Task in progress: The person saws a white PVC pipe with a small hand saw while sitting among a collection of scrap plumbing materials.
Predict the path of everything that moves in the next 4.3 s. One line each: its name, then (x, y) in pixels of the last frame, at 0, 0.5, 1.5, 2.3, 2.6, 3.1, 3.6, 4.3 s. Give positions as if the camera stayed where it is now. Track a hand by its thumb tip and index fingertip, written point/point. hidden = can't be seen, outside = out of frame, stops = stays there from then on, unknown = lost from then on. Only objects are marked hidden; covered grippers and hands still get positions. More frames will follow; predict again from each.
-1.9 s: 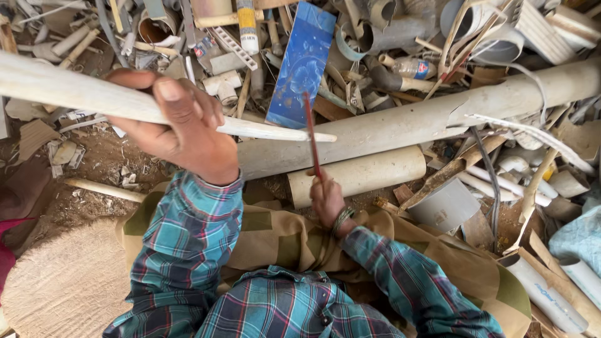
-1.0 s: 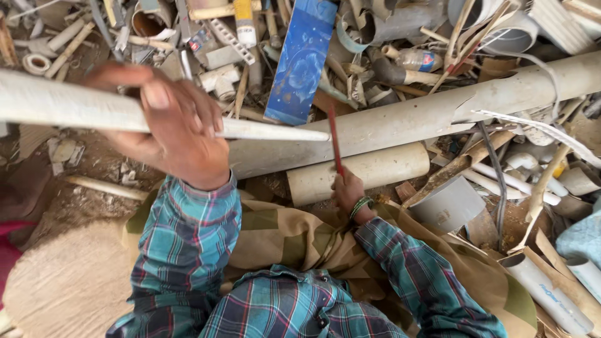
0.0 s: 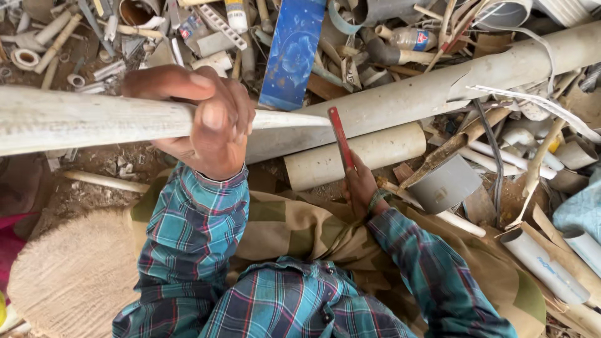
long thin white PVC pipe: (146, 120) (158, 157) (88, 66) (88, 54) (113, 65) (101, 66) (107, 62) (100, 62)
small red hand saw: (342, 141) (334, 131) (314, 128) (329, 143) (299, 165) (344, 144) (343, 135) (340, 134)
left hand: (218, 112)/(194, 90) (247, 153)/(241, 133) (105, 73)/(75, 34) (118, 51)/(77, 31) (168, 58)/(133, 42) (122, 52)/(101, 33) (127, 56)/(107, 31) (130, 61)/(125, 34)
right hand: (348, 166)/(348, 146) (352, 164)/(348, 144) (327, 165)/(330, 143) (330, 172)/(334, 151) (312, 190)/(306, 171) (341, 169)/(349, 150) (343, 163)/(349, 142) (340, 160)/(332, 153)

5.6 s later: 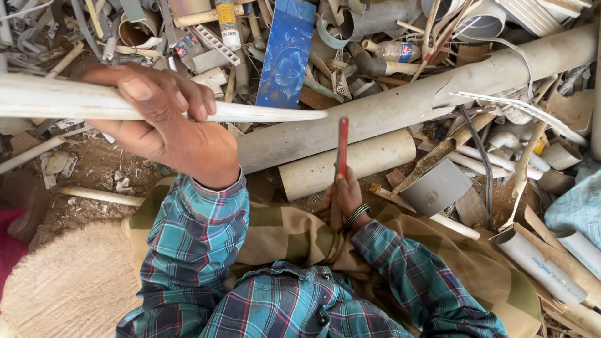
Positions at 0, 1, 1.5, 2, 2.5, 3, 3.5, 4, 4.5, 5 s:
long thin white PVC pipe: (113, 103) (98, 76) (99, 75) (101, 77) (115, 72) (118, 76) (122, 58) (143, 63) (181, 59) (216, 69)
small red hand saw: (342, 151) (304, 136) (306, 134) (332, 141) (340, 140) (314, 130) (321, 128) (324, 144) (325, 158) (330, 156)
left hand: (143, 93)/(142, 78) (122, 69)/(139, 64) (126, 74)/(155, 76) (135, 72)/(162, 75) (150, 78)/(169, 75) (161, 79)/(180, 81) (174, 53)/(177, 42) (217, 68)/(220, 62) (227, 63)/(227, 56) (248, 78)/(255, 77)
right hand: (338, 176)/(334, 166) (321, 173)/(323, 143) (317, 172)/(321, 138) (330, 166)/(335, 140) (337, 162)/(343, 140) (325, 165)/(329, 137) (325, 163)/(331, 135) (323, 172)/(331, 146) (325, 191)/(333, 163) (329, 194)/(338, 168)

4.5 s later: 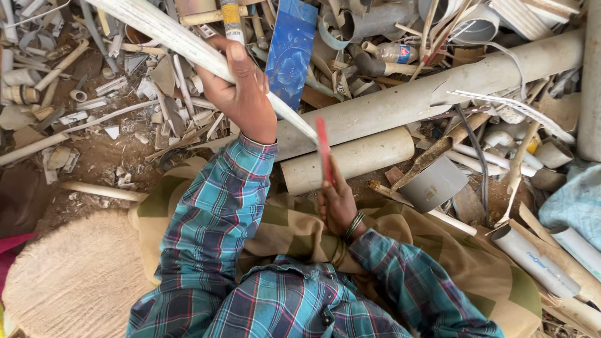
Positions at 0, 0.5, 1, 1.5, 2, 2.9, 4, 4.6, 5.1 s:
long thin white PVC pipe: (193, 47) (227, 57) (216, 64) (129, 67) (109, 85) (121, 86) (109, 79) (117, 81) (95, 75)
small red hand saw: (325, 151) (330, 150) (290, 176) (352, 146) (317, 127) (309, 136) (298, 129) (288, 130) (294, 139)
left hand: (237, 52)/(236, 46) (258, 66)/(264, 66) (249, 70)/(254, 75) (191, 65)/(202, 68) (180, 69)/(193, 72) (143, 72)/(168, 86) (132, 54)/(149, 68) (154, 64)/(169, 77) (113, 50)/(144, 72)
right hand: (325, 183)/(333, 156) (329, 187)/(338, 161) (302, 197)/(300, 173) (343, 173)/(358, 151) (323, 148)/(323, 125) (315, 159)/(318, 138) (309, 163)/(313, 129) (309, 173)/(310, 137) (304, 170)/(309, 140)

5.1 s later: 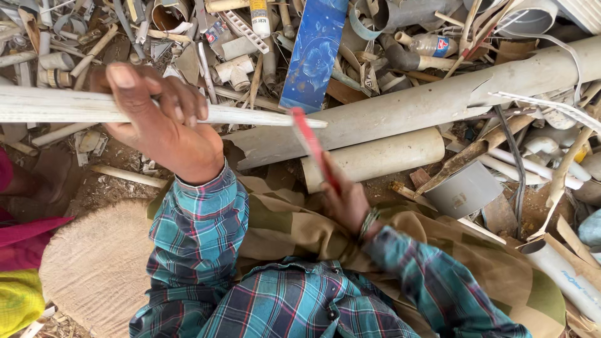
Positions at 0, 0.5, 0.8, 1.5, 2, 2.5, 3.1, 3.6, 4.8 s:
long thin white PVC pipe: (108, 108) (111, 108) (111, 104) (113, 108) (111, 98) (117, 102) (127, 87) (129, 96) (123, 94)
small red hand saw: (315, 150) (334, 151) (307, 143) (310, 144) (298, 133) (325, 134) (328, 137) (306, 135) (298, 130)
left hand: (124, 84)/(157, 99) (123, 82)/(152, 91) (127, 83)/(155, 96) (129, 82)/(154, 96) (127, 78)/(161, 89) (142, 84)/(157, 88) (139, 110)/(175, 84) (174, 94)/(173, 69) (157, 93)/(175, 92)
right hand: (324, 183)/(330, 152) (335, 178)/(340, 150) (318, 183)/(325, 151) (318, 182)/(324, 148) (317, 178)/(321, 143) (328, 164)/(335, 134) (332, 168)/(337, 139) (318, 180)/(327, 148) (315, 171)/(323, 140)

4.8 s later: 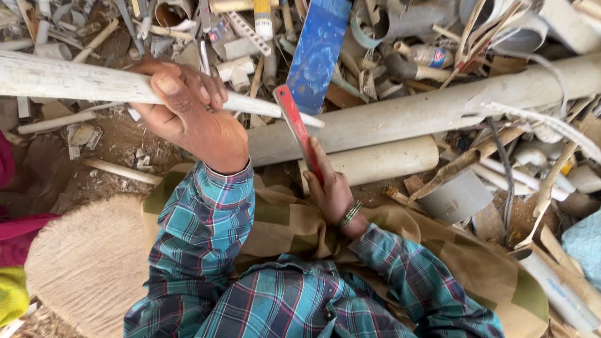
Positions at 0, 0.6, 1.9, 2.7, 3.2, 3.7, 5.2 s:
long thin white PVC pipe: (131, 87) (129, 95) (115, 86) (160, 83) (222, 73) (208, 72) (205, 161)
small red hand saw: (299, 131) (331, 142) (324, 145) (293, 162) (358, 119) (355, 115) (360, 103)
left hand: (166, 88)/(182, 88) (160, 99)/(177, 87) (145, 89)/(172, 86) (238, 65)/(241, 67) (184, 62)/(157, 44) (285, 60)/(279, 54) (284, 122)/(302, 121)
right hand: (313, 173)/(323, 143) (330, 168)/(339, 139) (319, 173)/(332, 143) (301, 192)/(297, 162) (348, 147)/(365, 117) (347, 150)/(365, 119) (369, 145)/(381, 113)

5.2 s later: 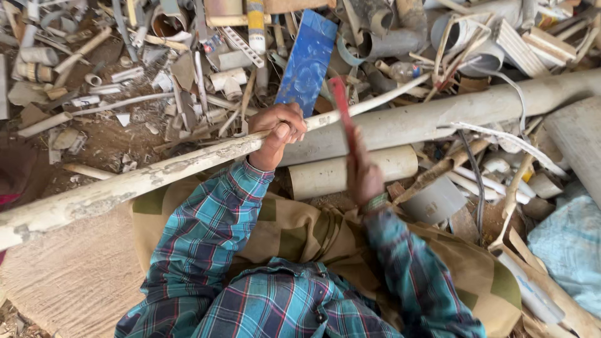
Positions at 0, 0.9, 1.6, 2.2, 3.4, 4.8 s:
long thin white PVC pipe: (202, 160) (211, 153) (207, 142) (220, 150) (230, 156) (236, 167)
small red hand saw: (346, 117) (328, 132) (361, 121) (334, 130) (330, 119) (350, 119)
left hand: (283, 126)/(298, 128) (237, 119)/(250, 118) (228, 110)/(245, 112) (241, 148)/(263, 147) (258, 152)/(278, 143) (272, 148)/(289, 141)
right hand: (352, 157)/(365, 128) (343, 156)/(346, 136) (362, 151)/(373, 117) (344, 164)/(354, 138) (347, 159)/(356, 132) (355, 154)/(361, 129)

